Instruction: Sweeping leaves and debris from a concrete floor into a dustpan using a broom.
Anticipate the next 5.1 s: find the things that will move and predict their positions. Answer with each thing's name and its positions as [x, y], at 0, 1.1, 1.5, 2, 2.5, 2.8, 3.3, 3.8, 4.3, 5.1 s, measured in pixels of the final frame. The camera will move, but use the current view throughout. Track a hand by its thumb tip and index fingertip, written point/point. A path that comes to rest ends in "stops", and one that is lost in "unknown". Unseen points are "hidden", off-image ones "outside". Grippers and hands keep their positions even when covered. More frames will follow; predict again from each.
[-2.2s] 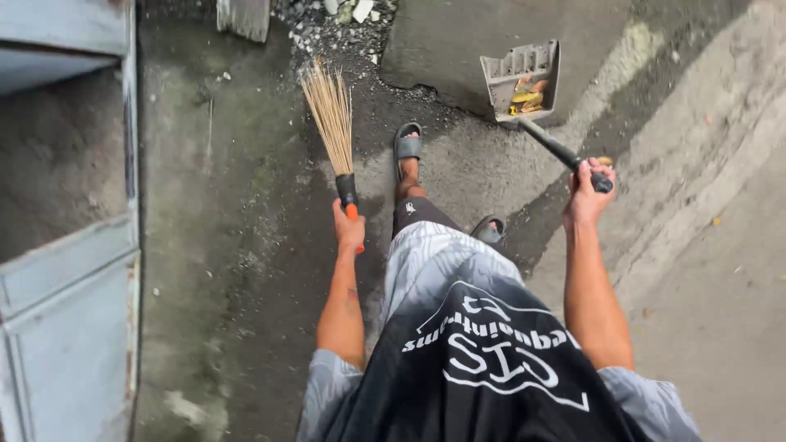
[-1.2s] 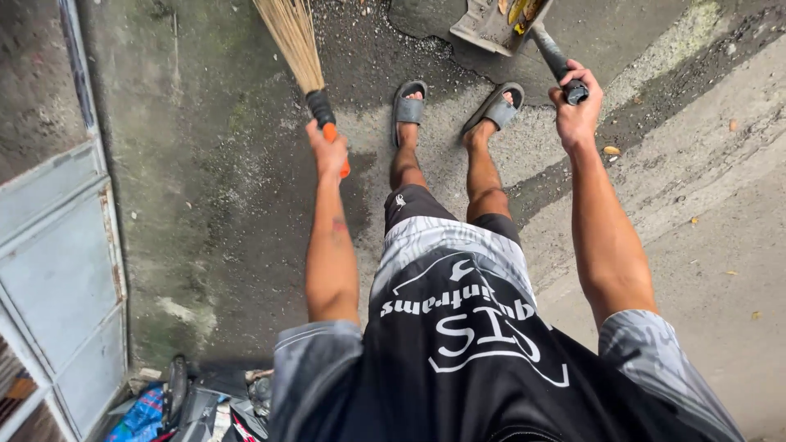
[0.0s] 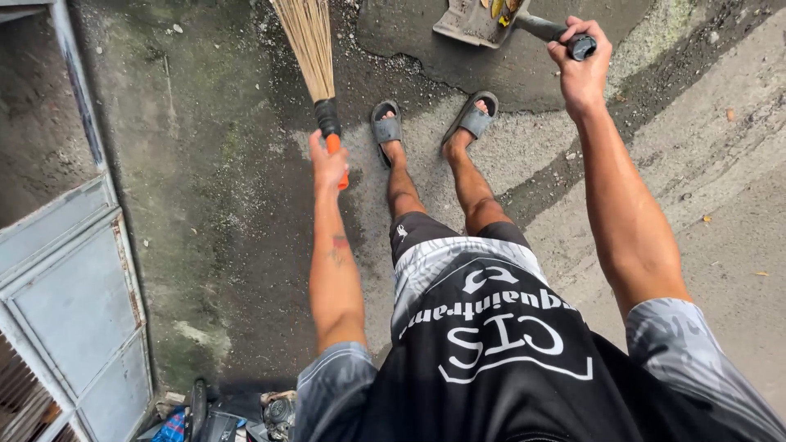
stick broom with orange handle: [319, 83] outside outside outside outside outside outside outside hidden hidden
gray long-handled dustpan: [486, 22] outside outside outside outside outside outside outside outside hidden
left hand: [345, 155]/[322, 131] [432, 70]/[441, 35] [435, 50]/outside outside outside outside [585, 17]/outside outside unknown
right hand: [551, 47]/[564, 35] [624, 32]/[638, 30] [638, 23]/[652, 24] outside outside outside outside outside outside outside

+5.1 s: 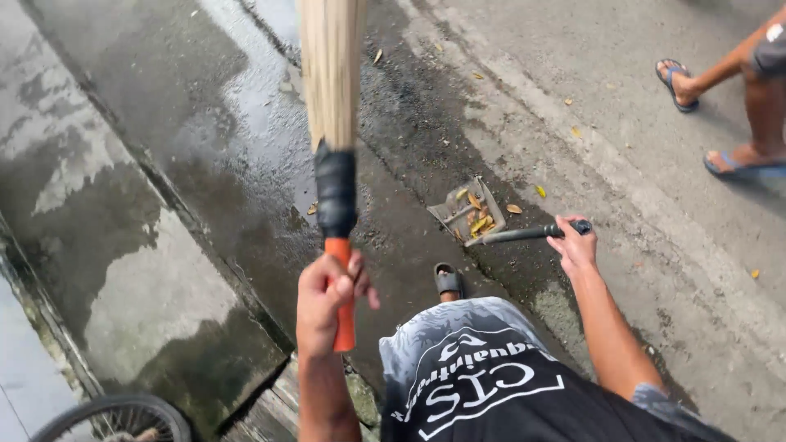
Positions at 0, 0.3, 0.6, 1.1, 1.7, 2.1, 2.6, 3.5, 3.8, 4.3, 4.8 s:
stick broom with orange handle: [333, 135] [282, 236] [273, 193] [312, 81] [354, 76] [409, 27] outside [371, 40] [353, 110] [408, 120] [416, 147]
gray long-handled dustpan: [474, 216] [466, 156] [459, 134] [459, 130] [490, 144] [519, 147] [529, 134] [495, 117] [493, 115] [501, 138] [569, 198]
left hand: [347, 284]/[339, 295] [338, 281]/[332, 290] [306, 238]/[294, 221] [306, 140]/[297, 133] [340, 126]/[337, 119] [403, 87]/[392, 88] [450, 63]/[416, 43] [355, 138]/[353, 129] [344, 180]/[340, 174] [402, 174]/[391, 164] [411, 177]/[404, 161]
right hand: [556, 218]/[565, 224] [546, 170]/[553, 176] [524, 151]/[529, 155] [520, 170]/[523, 177] [550, 186]/[552, 195] [601, 168]/[605, 175] [604, 155]/[610, 161] [554, 159]/[558, 164] [545, 147]/[551, 152] [554, 169]/[561, 172] [552, 193]/[570, 192]

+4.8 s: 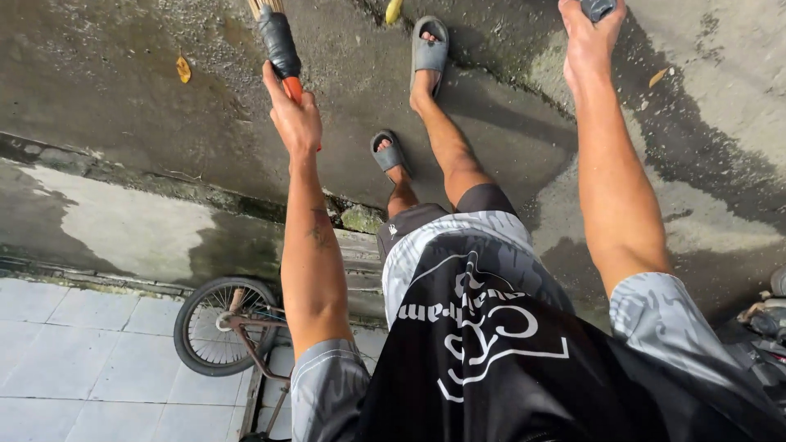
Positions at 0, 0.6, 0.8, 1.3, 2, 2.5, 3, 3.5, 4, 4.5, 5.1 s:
stick broom with orange handle: [269, 15] [345, 66] [362, 90] [429, 108] [424, 54] [487, 58] [501, 89] [520, 89] [497, 14] [527, 2] [537, 3]
gray long-handled dustpan: [597, 6] [594, 57] [586, 90] [498, 42] [561, 33] [588, 42] [597, 34] [601, 32] [637, 34] [618, 11] [630, 15]
left hand: [301, 98]/[268, 64] [358, 145]/[334, 112] [369, 166]/[349, 132] [451, 172]/[430, 152] [452, 121]/[427, 100] [478, 137]/[464, 105] [490, 173]/[477, 145] [491, 168]/[486, 133] [491, 82]/[483, 49] [498, 91]/[493, 51] [489, 88]/[497, 42]
right hand: [564, 2]/outside [579, 69]/[595, 61] [564, 88]/[597, 57] [553, 77]/[559, 73] [638, 63]/[654, 58] [645, 66]/[663, 63] [628, 75]/[644, 71] [610, 69]/[629, 59] [645, 68]/[664, 63] [652, 51]/[668, 47] [653, 31]/[668, 31]

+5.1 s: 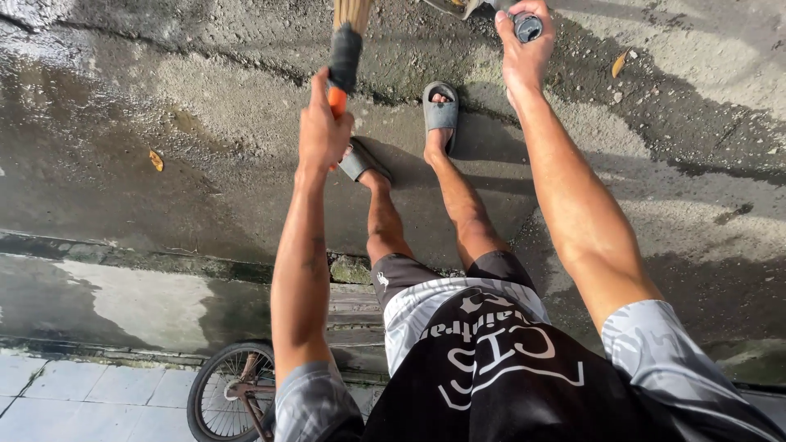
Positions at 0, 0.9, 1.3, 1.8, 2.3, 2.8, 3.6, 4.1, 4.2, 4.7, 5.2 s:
stick broom with orange handle: [350, 22] [361, 37] [394, 81] [428, 93] [437, 100] [240, 256] [162, 248] [154, 244] [160, 239] [150, 239] [121, 254]
gray long-handled dustpan: [467, 6] [487, 8] [485, 17] [494, 25] [497, 36] [323, 69] [150, 148] [114, 214] [114, 214] [104, 204] [47, 177]
orange dry leaf: [156, 161] [156, 161] [156, 161] [156, 161] [156, 161] [156, 161] hidden hidden hidden hidden [166, 114]
left hand: [339, 114]/[327, 68] [380, 121]/[359, 90] [395, 170]/[379, 137] [415, 183]/[404, 148] [417, 187]/[410, 151] [317, 304]/[288, 297] [203, 281]/[187, 270] [199, 275]/[182, 264] [204, 278]/[189, 262] [192, 284]/[180, 265] [183, 290]/[167, 286]
right hand: [501, 16]/[513, 11] [504, 18]/[516, 10] [541, 40]/[555, 30] [534, 62]/[549, 51] [549, 69]/[563, 62] [420, 89]/[428, 82] [145, 160]/[143, 135] [107, 197]/[104, 194] [104, 197]/[103, 193] [97, 187]/[94, 181] [79, 166]/[77, 164]

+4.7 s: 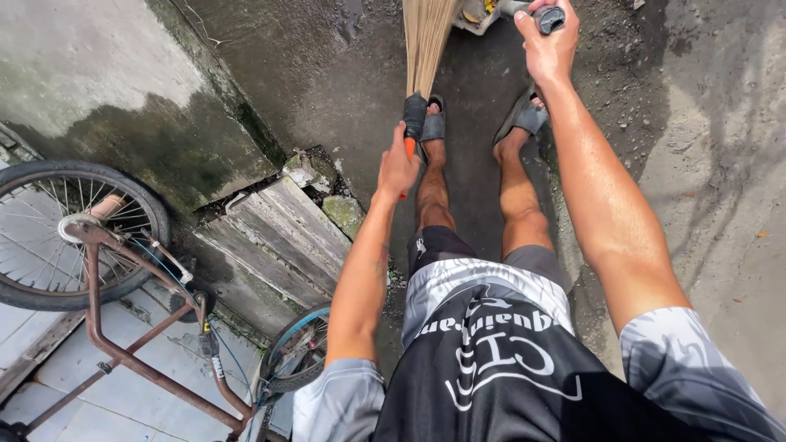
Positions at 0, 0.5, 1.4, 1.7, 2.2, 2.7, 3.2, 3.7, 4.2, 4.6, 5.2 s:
stick broom with orange handle: [421, 74] [399, 58] [454, 94] [529, 32] outside outside outside outside outside outside outside
gray long-handled dustpan: [479, 15] outside outside outside outside outside outside outside outside outside outside
left hand: [408, 156]/[398, 122] [420, 162]/[392, 135] [481, 204]/[450, 188] [524, 171]/[493, 144] outside [757, 23]/outside outside outside outside outside [782, 14]/outside
right hand: [520, 10]/[532, 6] [605, 15]/[615, 16] [747, 53]/[755, 56] outside outside outside outside outside outside outside outside

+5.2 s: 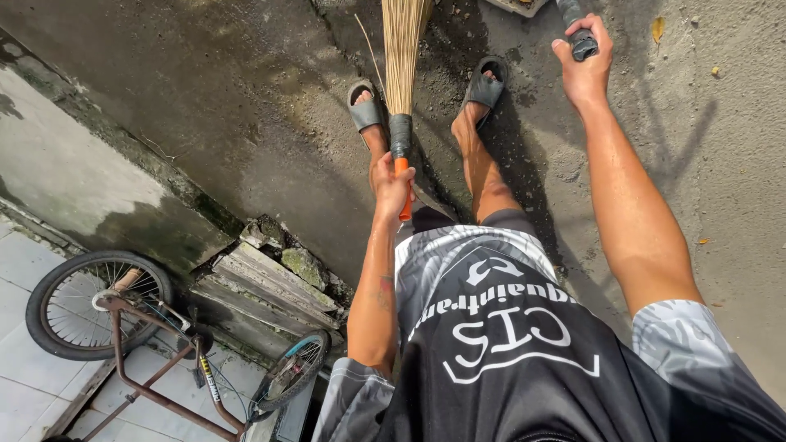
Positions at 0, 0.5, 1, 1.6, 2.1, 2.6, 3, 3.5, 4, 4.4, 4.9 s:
stick broom with orange handle: [400, 92] [461, 84] [475, 78] [458, 88] outside outside outside outside outside outside outside
gray long-handled dustpan: [526, 6] outside [554, 8] outside outside outside outside outside outside outside outside
left hand: [409, 169]/[391, 154] [452, 165]/[438, 143] [472, 160]/[457, 139] [466, 172]/[449, 152] [452, 52]/[438, 13] [473, 36]/outside outside outside outside outside [613, 11]/outside
right hand: [556, 44]/[569, 37] [583, 42]/[599, 36] [613, 73]/[626, 61] [603, 74]/[611, 63] [692, 49]/[712, 46] unknown

